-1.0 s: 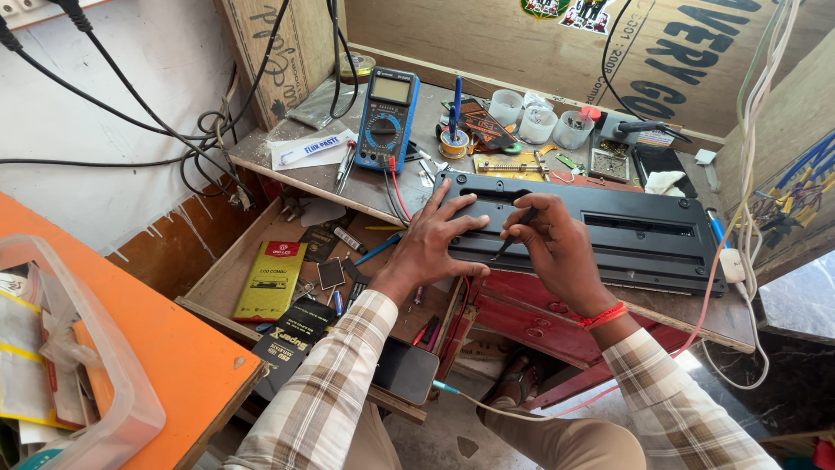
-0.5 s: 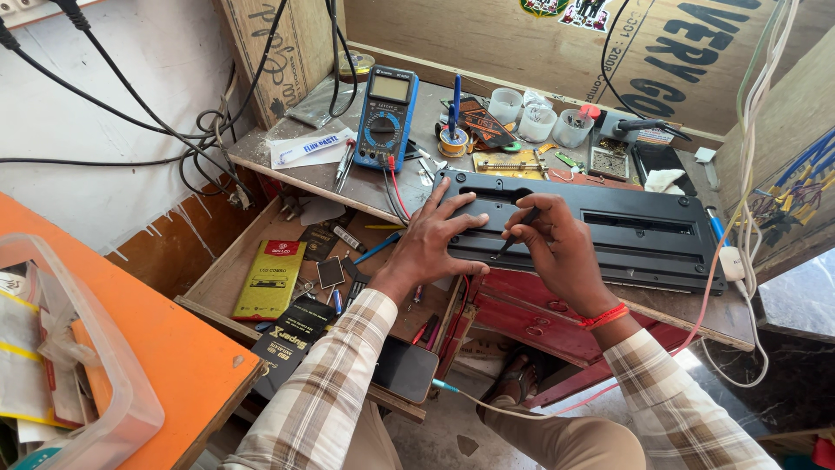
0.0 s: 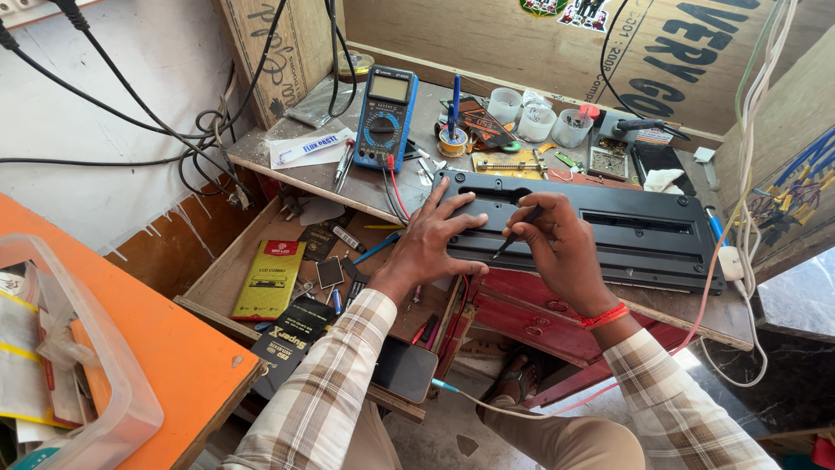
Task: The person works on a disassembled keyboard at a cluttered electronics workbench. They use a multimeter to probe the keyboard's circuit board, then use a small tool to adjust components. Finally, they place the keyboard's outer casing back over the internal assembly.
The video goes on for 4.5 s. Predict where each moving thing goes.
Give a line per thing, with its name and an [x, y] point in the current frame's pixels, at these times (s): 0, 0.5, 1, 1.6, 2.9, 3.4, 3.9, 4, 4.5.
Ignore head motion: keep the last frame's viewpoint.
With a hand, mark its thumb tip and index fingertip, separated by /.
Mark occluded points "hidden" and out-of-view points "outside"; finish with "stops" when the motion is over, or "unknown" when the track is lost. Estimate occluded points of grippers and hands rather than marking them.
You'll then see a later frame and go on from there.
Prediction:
small black screwdriver: [517, 232] [513, 233] [509, 233] [513, 235] [517, 230] [516, 231] [504, 238] stops
left hand: [485, 278]/[485, 222] [484, 278]/[485, 222] [484, 277]/[484, 223] [484, 276]/[484, 223] [487, 261]/[485, 222] [485, 261]/[485, 222] [480, 271]/[484, 222] stops
right hand: [517, 225]/[524, 206] [514, 226]/[520, 205] [511, 226]/[517, 206] [516, 225]/[523, 206] [518, 222]/[525, 200] [516, 223]/[522, 200] [500, 229]/[510, 201] [497, 232]/[506, 205] [506, 229]/[501, 203]

